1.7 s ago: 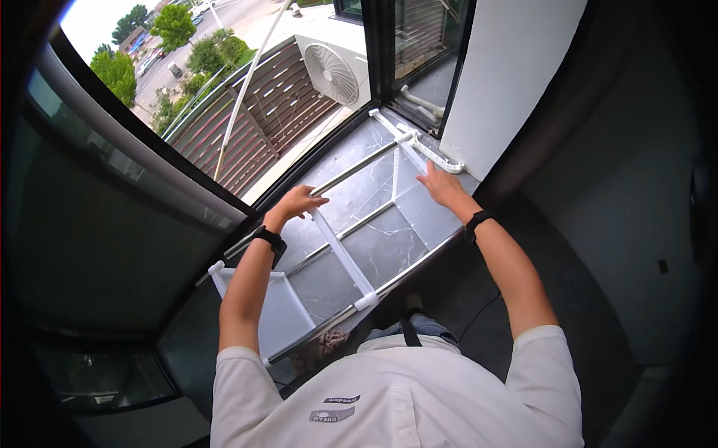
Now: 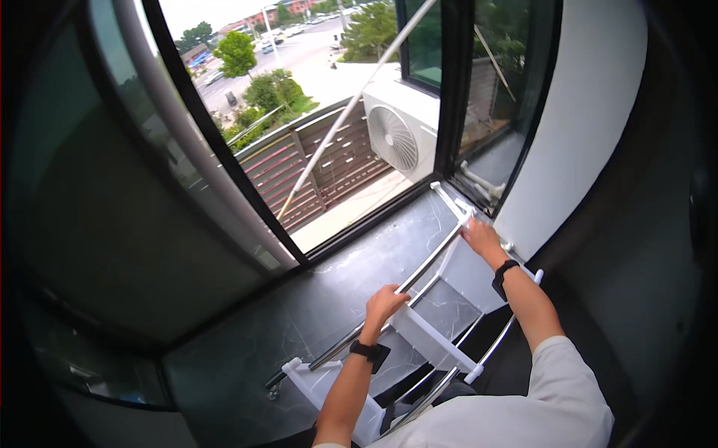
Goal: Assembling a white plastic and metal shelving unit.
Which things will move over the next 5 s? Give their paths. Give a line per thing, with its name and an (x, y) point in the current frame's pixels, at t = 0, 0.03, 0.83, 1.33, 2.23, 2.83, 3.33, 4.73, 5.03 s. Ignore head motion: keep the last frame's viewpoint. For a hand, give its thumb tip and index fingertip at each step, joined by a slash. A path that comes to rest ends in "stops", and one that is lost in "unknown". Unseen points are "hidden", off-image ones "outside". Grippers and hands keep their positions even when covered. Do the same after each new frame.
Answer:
white plastic and metal shelving unit: (424, 333) (423, 335) (421, 340) (429, 342) (418, 351) (424, 345) (425, 337) (438, 329) (448, 324)
left hand: (406, 297)/(402, 295) (405, 296)/(401, 295) (417, 301)/(409, 304) (422, 299)/(413, 303) (419, 300)/(417, 297) (411, 304)/(406, 298) (409, 294)/(402, 288) (490, 357)/(473, 369) (495, 354)/(476, 364)
right hand: (461, 232)/(473, 224) (460, 233)/(472, 223) (465, 220)/(466, 221) (464, 219)/(464, 217) (477, 232)/(478, 224) (460, 229)/(470, 227) (464, 228)/(470, 219) (519, 267)/(533, 261) (520, 262)/(533, 256)

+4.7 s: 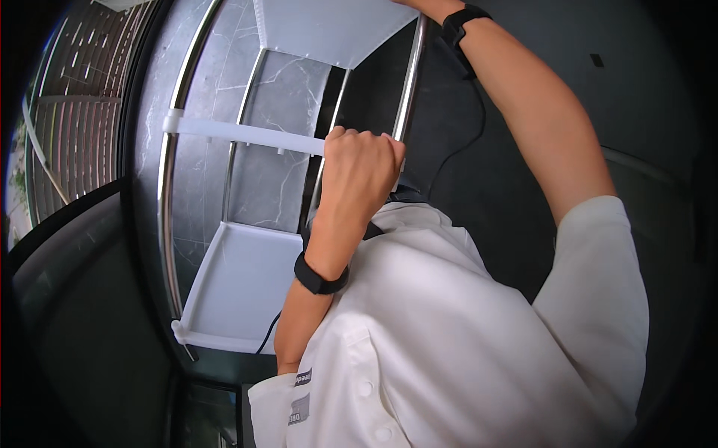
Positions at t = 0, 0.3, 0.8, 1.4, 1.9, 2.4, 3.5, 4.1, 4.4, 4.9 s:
white plastic and metal shelving unit: (275, 146) (281, 127) (271, 116) (293, 113) (260, 138) (272, 140) (284, 186) (273, 180) (270, 180) (266, 173)
left hand: (390, 133)/(373, 164) (394, 124)/(373, 154) (335, 129)/(327, 154) (310, 160)/(268, 129) (326, 238)/(323, 260) (200, 398)/(194, 386) (343, 316)/(341, 323) (340, 315)/(337, 321) (339, 323)/(338, 333) (340, 307)/(331, 314)
right hand: outside outside outside (439, 98)/(439, 96) (400, 52)/(395, 50) (399, 52)/(395, 57) (357, 50)/(363, 48) (346, 61)/(379, 57) (355, 57)/(385, 56) (346, 63)/(377, 64)

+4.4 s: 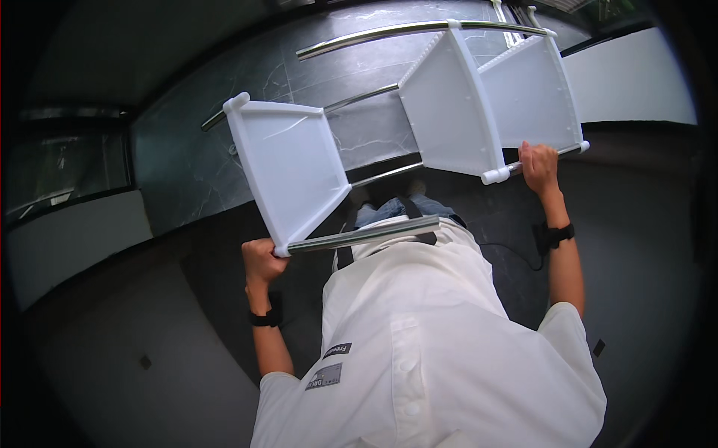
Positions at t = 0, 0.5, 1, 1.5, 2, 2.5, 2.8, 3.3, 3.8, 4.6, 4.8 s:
white plastic and metal shelving unit: (432, 118) (436, 112) (441, 129) (410, 118) (407, 108) (398, 98) (391, 100) (401, 113) (400, 101) (388, 105) (389, 106)
left hand: (289, 248)/(277, 253) (319, 235)/(308, 230) (281, 210)/(257, 205) (218, 150)/(201, 158) (218, 155)/(200, 166) (241, 169)/(215, 176) (238, 161)/(215, 169) (233, 137)/(212, 130) (349, 207)/(338, 210) (360, 206)/(341, 209) (352, 198)/(342, 200)
right hand: (522, 143)/(528, 164) (518, 138)/(523, 161) (525, 104)/(528, 125) (473, 26)/(491, 51) (464, 20)/(482, 46) (474, 30)/(490, 55) (470, 68)/(483, 54) (429, 184)/(432, 186) (429, 180)/(434, 182) (438, 147)/(445, 156) (438, 146)/(445, 154)

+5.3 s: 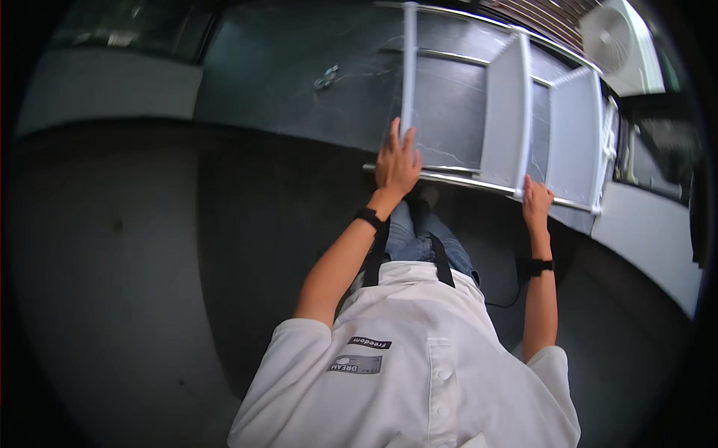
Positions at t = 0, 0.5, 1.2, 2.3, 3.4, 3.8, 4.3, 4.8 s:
white plastic and metal shelving unit: (505, 114) (500, 119) (571, 96) (518, 110) (513, 104) (497, 110) (487, 107) (470, 119)
crumpled brown cloth: hidden hidden (365, 180) (244, 87) (263, 75) stops
left hand: (417, 149)/(413, 127) (432, 146)/(422, 133) (354, 200)/(352, 198) (257, 100)/(247, 99) (464, 189)/(443, 178) (466, 191)/(451, 186) (468, 194)/(455, 188) (470, 195)/(460, 187)
right hand: (528, 181)/(526, 189) (528, 162)/(541, 169) (610, 176)/(617, 172) (544, 171)/(557, 169) (523, 146)/(537, 150) (527, 147)/(543, 152) (525, 128)/(542, 137) (533, 126)/(549, 133)

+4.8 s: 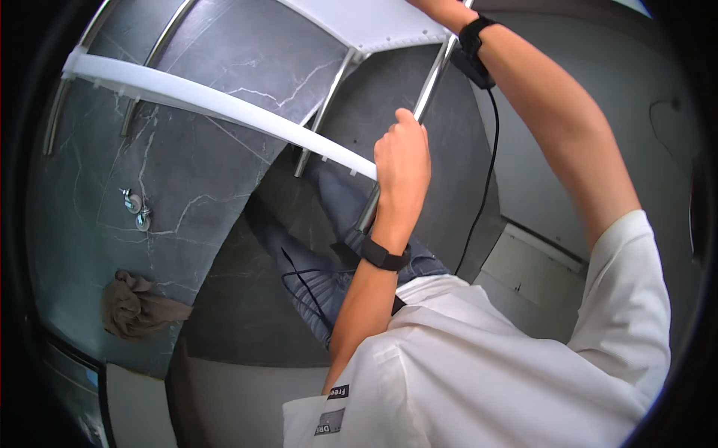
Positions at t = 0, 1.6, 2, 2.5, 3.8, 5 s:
white plastic and metal shelving unit: (314, 39) outside outside (316, 45) outside (371, 7)
left hand: (429, 126)/(415, 132) (413, 132)/(394, 142) (422, 132)/(405, 139) (420, 134)/(407, 139) (369, 154)/(350, 159) (446, 102)/(420, 103)
right hand: outside outside outside outside (448, 37)/(446, 33) (382, 1)/outside

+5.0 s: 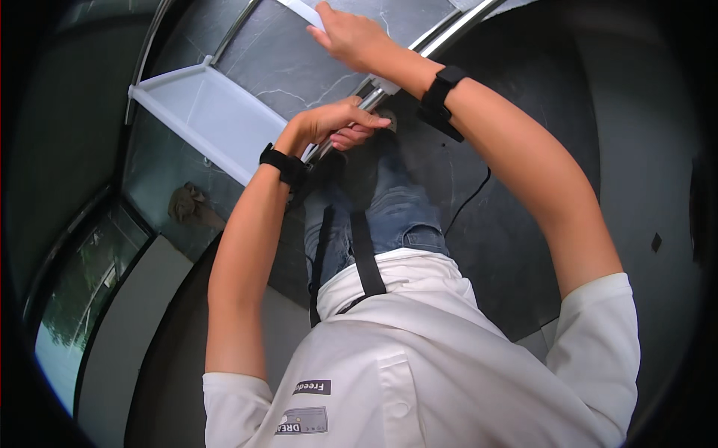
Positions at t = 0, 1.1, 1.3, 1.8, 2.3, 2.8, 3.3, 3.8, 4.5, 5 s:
white plastic and metal shelving unit: (286, 45) (284, 54) (287, 47) (281, 37) (328, 25) (380, 36) (350, 37) (365, 36) (385, 29) (375, 37)
left hand: (391, 119)/(351, 120) (381, 96)/(372, 90) (379, 92)/(371, 83) (400, 104)/(380, 116) outside (388, 1)/(361, 8) outside outside outside outside
right hand: (312, 29)/(326, 21) (310, 23)/(325, 15) (316, 17)/(329, 10) (311, 17)/(325, 7) (390, 94)/(407, 87) (381, 92)/(384, 112) (365, 81)/(366, 101) (380, 81)/(398, 110) (414, 92)/(420, 116) (388, 79)/(401, 107)

